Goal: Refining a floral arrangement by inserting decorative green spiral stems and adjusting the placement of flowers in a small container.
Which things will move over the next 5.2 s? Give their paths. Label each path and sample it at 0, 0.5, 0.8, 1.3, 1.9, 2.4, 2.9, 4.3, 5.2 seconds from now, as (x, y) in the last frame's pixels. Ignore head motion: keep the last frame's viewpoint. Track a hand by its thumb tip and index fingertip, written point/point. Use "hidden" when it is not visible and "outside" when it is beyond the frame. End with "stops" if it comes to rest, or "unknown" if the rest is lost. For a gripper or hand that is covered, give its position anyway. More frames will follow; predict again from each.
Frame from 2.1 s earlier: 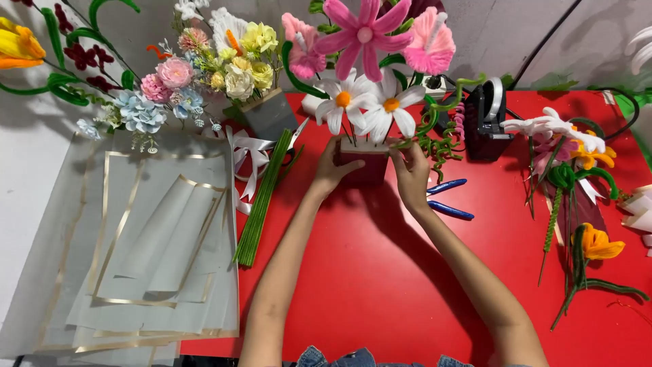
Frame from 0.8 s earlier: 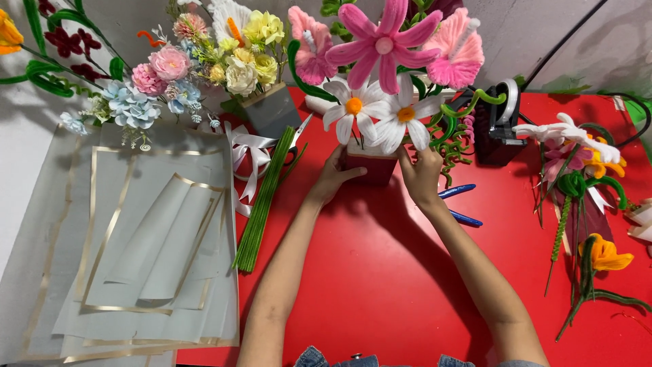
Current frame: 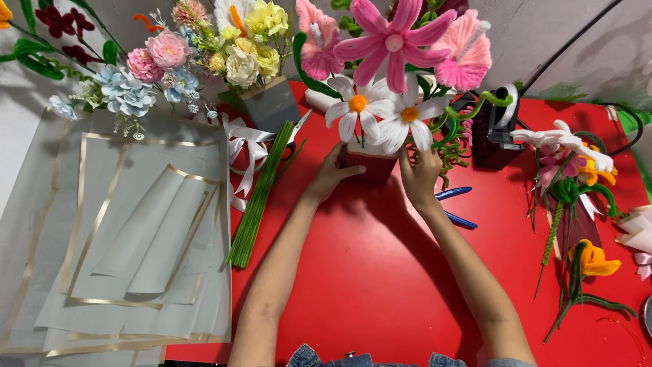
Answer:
green spiral pipe-cleaner stem: (473, 108) (470, 110) (471, 112) (473, 110) (489, 171) (572, 144) (466, 164) (412, 163) (471, 126)
right hand: (406, 145)/(410, 137) (405, 145)/(409, 141) (404, 146)/(407, 143) (401, 145)/(406, 143) (429, 149)/(430, 147) (473, 137)/(476, 138) (407, 156)/(409, 158) (426, 144)/(425, 145) (406, 142)/(406, 144)

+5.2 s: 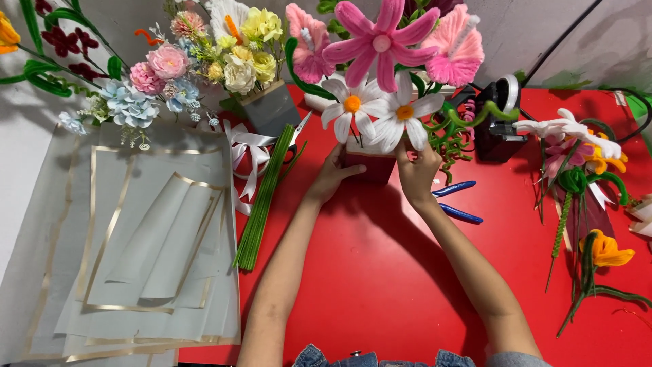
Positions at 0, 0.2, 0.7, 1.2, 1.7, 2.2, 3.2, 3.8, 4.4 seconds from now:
green spiral pipe-cleaner stem: (469, 119) (472, 122) (461, 116) (464, 111) (463, 116) (462, 120) (445, 124) stops

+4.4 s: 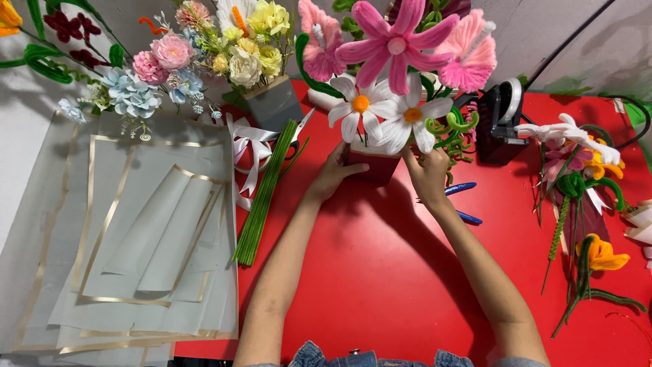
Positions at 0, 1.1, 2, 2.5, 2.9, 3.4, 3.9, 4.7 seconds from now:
green spiral pipe-cleaner stem: (451, 126) (451, 113) (478, 91) (475, 89) (477, 90) (464, 94) (437, 96) (434, 88)
right hand: (406, 146)/(408, 145) (427, 117)/(435, 108) (457, 102)/(456, 104) (451, 97)/(452, 95) (454, 95)/(457, 92) (440, 103)/(445, 100) (430, 97)/(438, 98) (443, 108)/(444, 91)

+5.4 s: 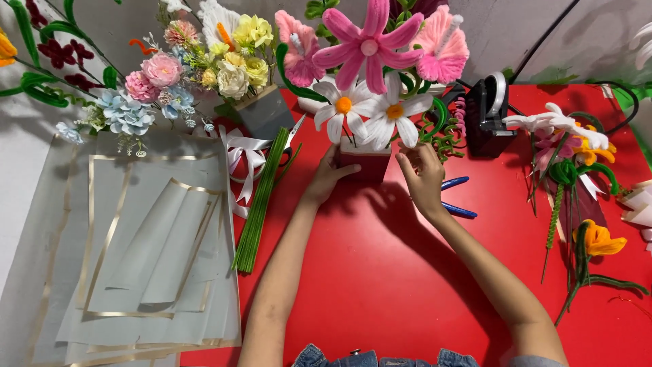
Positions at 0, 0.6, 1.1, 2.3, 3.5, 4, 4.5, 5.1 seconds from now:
green spiral pipe-cleaner stem: (420, 90) (420, 74) (422, 76) (425, 85) (422, 84) (427, 90) (427, 84) (411, 75)
right hand: (399, 153)/(402, 146) (388, 145)/(391, 146) (385, 143)/(389, 147) (382, 144)/(387, 146) (386, 140)/(390, 138) (384, 142)/(390, 145) (409, 161)/(406, 164) (419, 73)/(416, 69)

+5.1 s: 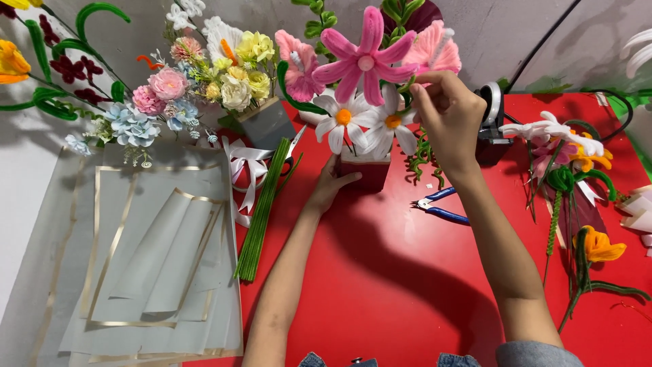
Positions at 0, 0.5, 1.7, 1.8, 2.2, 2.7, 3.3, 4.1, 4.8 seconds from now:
green spiral pipe-cleaner stem: (410, 87) (409, 89) (407, 85) (409, 87) (408, 84) (396, 64) stops
right hand: (416, 84)/(414, 81) (417, 84)/(423, 76) (384, 150)/(387, 153) (382, 149)/(387, 153) (390, 151)/(393, 147) (384, 162)/(389, 146) (381, 167)/(388, 146) (458, 154)/(448, 149) (437, 174)/(442, 174)

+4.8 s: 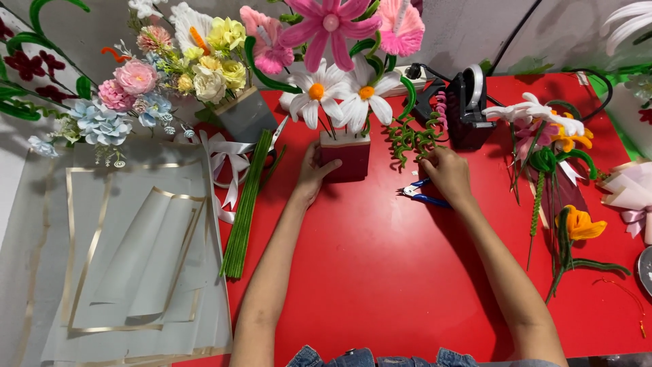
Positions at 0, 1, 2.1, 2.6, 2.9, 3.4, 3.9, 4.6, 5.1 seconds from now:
green spiral pipe-cleaner stem: (424, 151) (403, 146) (383, 167) (374, 168) (373, 167) (378, 163) (378, 163) (372, 167) (370, 169)
right hand: (422, 161)/(428, 160) (413, 132)/(406, 128) (395, 139)/(391, 141) (375, 179)/(378, 177) (375, 192)/(383, 191) (378, 187)/(383, 187) (376, 188)/(380, 188) stops

